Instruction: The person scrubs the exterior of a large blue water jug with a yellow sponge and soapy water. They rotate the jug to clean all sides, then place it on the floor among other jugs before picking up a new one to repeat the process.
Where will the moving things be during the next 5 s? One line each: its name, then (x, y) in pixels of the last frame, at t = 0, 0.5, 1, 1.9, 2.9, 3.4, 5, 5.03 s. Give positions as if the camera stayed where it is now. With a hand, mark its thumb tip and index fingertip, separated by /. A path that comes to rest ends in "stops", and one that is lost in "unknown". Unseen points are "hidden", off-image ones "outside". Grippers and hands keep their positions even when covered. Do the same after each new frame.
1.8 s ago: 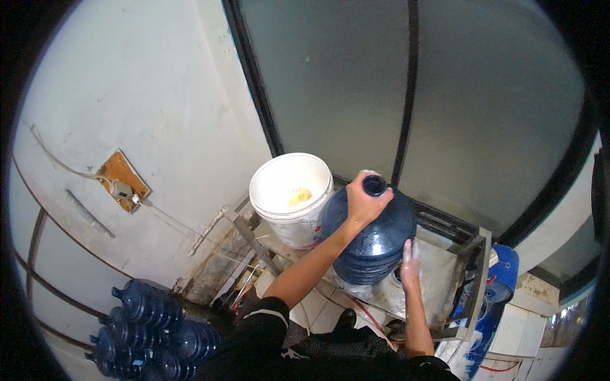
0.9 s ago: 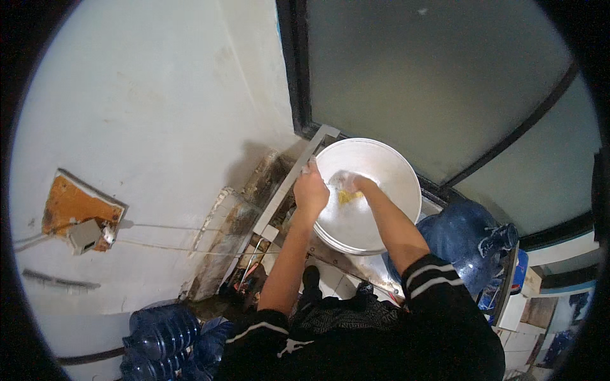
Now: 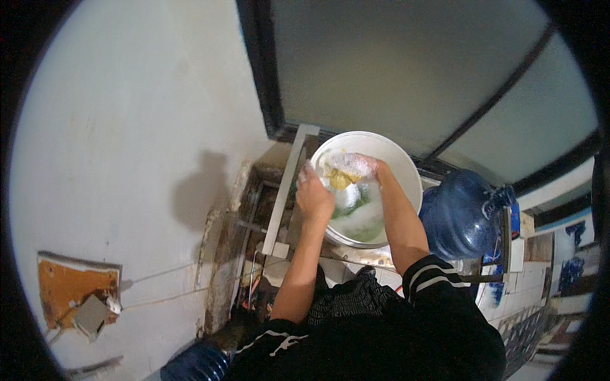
large blue water jug: (459, 216) (459, 216) (450, 220) (456, 223) (455, 222) (469, 224) stops
yellow sponge: (341, 174) (525, 165) (479, 212) (477, 214) (487, 209) (457, 170) (477, 187) (477, 189)
left hand: (325, 187)/(307, 163) (456, 202)/(456, 176) (496, 195)/(490, 183) (492, 200)/(486, 191) (490, 210)/(485, 191) (487, 204)/(483, 157) (474, 202)/(461, 181) (474, 203)/(462, 181)
right hand: (345, 165)/(338, 163) (526, 173)/(530, 156) (474, 225)/(491, 210) (478, 228)/(486, 212) (484, 222)/(493, 207) (469, 181)/(463, 164) (489, 204)/(490, 193) (486, 208)/(489, 196)

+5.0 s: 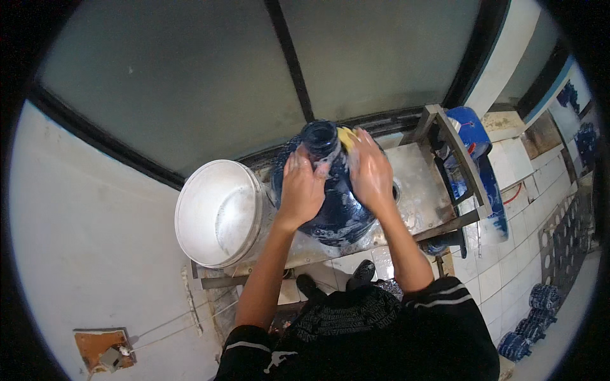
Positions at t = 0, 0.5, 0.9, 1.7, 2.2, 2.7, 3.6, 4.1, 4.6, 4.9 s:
large blue water jug: (332, 193) (322, 192) (322, 192) (322, 192) (335, 198) (352, 186) (336, 176) (334, 175) (327, 177) (331, 180)
yellow sponge: (347, 139) (232, 194) (273, 194) (221, 158) (450, 141) (410, 139) (362, 139) (374, 143) (386, 186) (384, 154)
left hand: (327, 164)/(306, 147) (213, 201)/(210, 186) (209, 233)/(206, 221) (204, 220)/(193, 209) (357, 142)/(350, 128) (287, 124)/(283, 124) (271, 141)/(269, 138) (260, 142)/(259, 139) (246, 150)/(246, 147) (246, 155)/(244, 150)
right hand: (358, 158)/(355, 140) (251, 199)/(239, 184) (274, 200)/(276, 192) (215, 153)/(212, 151) (456, 148)/(449, 137) (402, 149)/(402, 135) (364, 146)/(365, 134) (380, 143)/(377, 139) (387, 188)/(391, 178) (391, 158)/(390, 153)

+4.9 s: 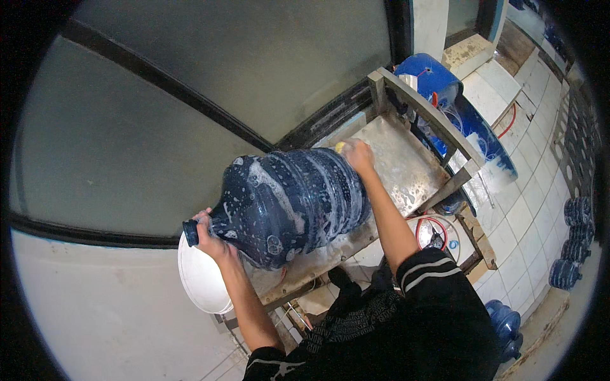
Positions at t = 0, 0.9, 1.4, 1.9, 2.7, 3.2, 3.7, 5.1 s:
large blue water jug: (289, 205) (310, 214) (303, 216) (298, 216) (314, 208) (318, 205) (311, 211) (305, 204)
yellow sponge: (341, 148) (364, 166) (385, 182) (396, 214) (389, 208) (351, 223) (288, 176) (308, 199)
left hand: (202, 219)/(200, 215) (208, 214)/(207, 207) (201, 219)/(205, 213) (197, 212)/(208, 207) (208, 198)/(214, 193) (208, 203)/(217, 199) (218, 215)/(222, 212) (220, 214)/(223, 214)
right hand: (349, 150)/(347, 144) (375, 167)/(373, 163) (393, 179)/(382, 167) (396, 213)/(387, 199) (398, 211)/(398, 198) (349, 227)/(348, 210) (290, 188)/(291, 170) (314, 216)/(318, 192)

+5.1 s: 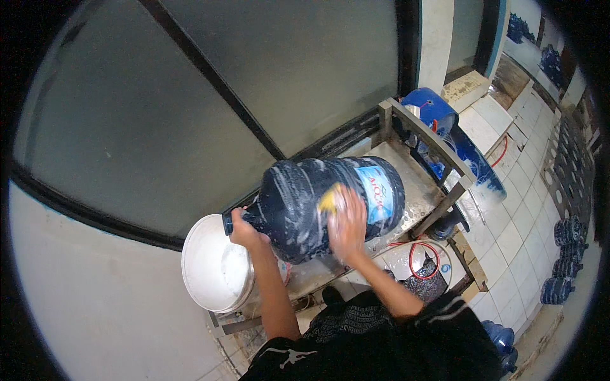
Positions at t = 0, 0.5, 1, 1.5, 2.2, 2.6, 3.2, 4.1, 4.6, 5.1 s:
large blue water jug: (322, 208) (328, 197) (325, 202) (327, 202) (329, 228) (337, 219) (350, 213) (357, 206) stops
yellow sponge: (331, 199) (363, 153) (372, 147) (397, 216) (421, 213) (413, 197) (400, 170) (392, 222) (363, 224) (324, 195)
left hand: (241, 206)/(244, 207) (239, 205)/(244, 206) (236, 207)/(241, 205) (229, 209)/(234, 210) (235, 211)/(243, 212) (246, 210)/(254, 208) (258, 185)/(260, 182) (261, 192)/(267, 191) (265, 196)/(268, 195) (270, 196)/(272, 197)
right hand: (334, 215)/(340, 194) (367, 170)/(366, 161) (380, 150)/(382, 148) (403, 201)/(394, 203) (419, 216)/(407, 209) (402, 221)/(393, 218) (408, 180)/(407, 183) (393, 225)/(399, 210) (357, 229)/(363, 208) (319, 218)/(315, 203)

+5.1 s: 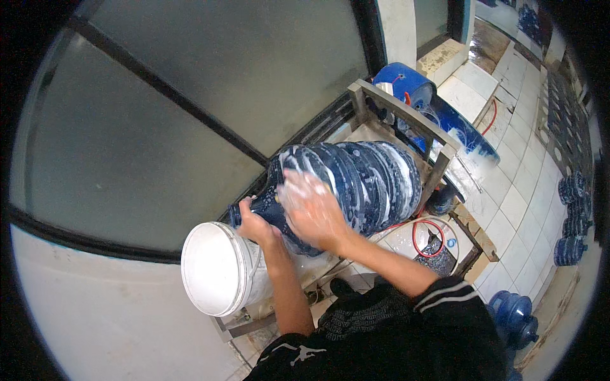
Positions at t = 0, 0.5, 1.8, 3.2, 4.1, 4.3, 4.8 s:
large blue water jug: (338, 192) (337, 196) (332, 215) (340, 191) (343, 188) (341, 186) (335, 191)
yellow sponge: (294, 187) (355, 144) hidden (398, 216) (305, 157) (332, 229) (391, 216)
left hand: (249, 196)/(251, 197) (245, 201)/(249, 198) (234, 230)/(246, 221) (239, 187)/(243, 183) (243, 202)/(248, 199) (249, 206)/(254, 205) (245, 216)/(255, 209)
right hand: (293, 210)/(286, 196) (351, 150)/(361, 145) (391, 175)/(382, 171) (395, 214)/(401, 201) (313, 177)/(308, 165) (325, 240)/(331, 226) (393, 213)/(406, 208)

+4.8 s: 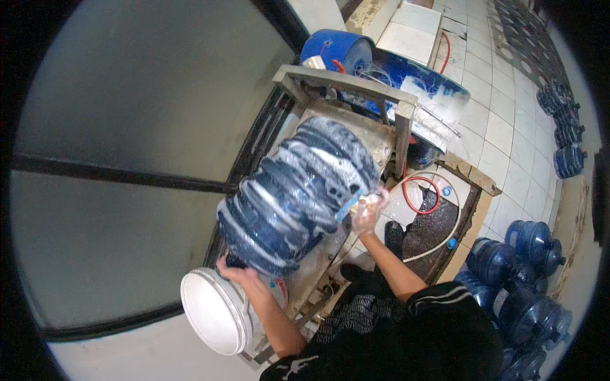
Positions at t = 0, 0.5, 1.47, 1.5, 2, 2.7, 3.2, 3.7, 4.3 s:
large blue water jug: (297, 195) (306, 212) (257, 227) (250, 233) (234, 265) (235, 251) (230, 266) (234, 260) (233, 259)
yellow sponge: (363, 202) (339, 131) (398, 143) (391, 136) (208, 237) (213, 288) (174, 284) (191, 250) (223, 275)
left hand: (220, 256)/(226, 245) (227, 260)/(238, 244) (197, 235)/(191, 232) (201, 230)/(193, 227) (216, 225)/(208, 222) (226, 237)/(220, 218) (216, 230)/(171, 228) (213, 241)/(193, 229) (224, 248)/(202, 241)
right hand: (363, 199)/(377, 187) (341, 132)/(330, 134) (395, 142)/(392, 135) (392, 135)/(390, 127) (244, 222)/(224, 202) (243, 291)/(224, 274) (188, 231)/(192, 230) (214, 237)/(214, 223) (253, 261)/(252, 246)

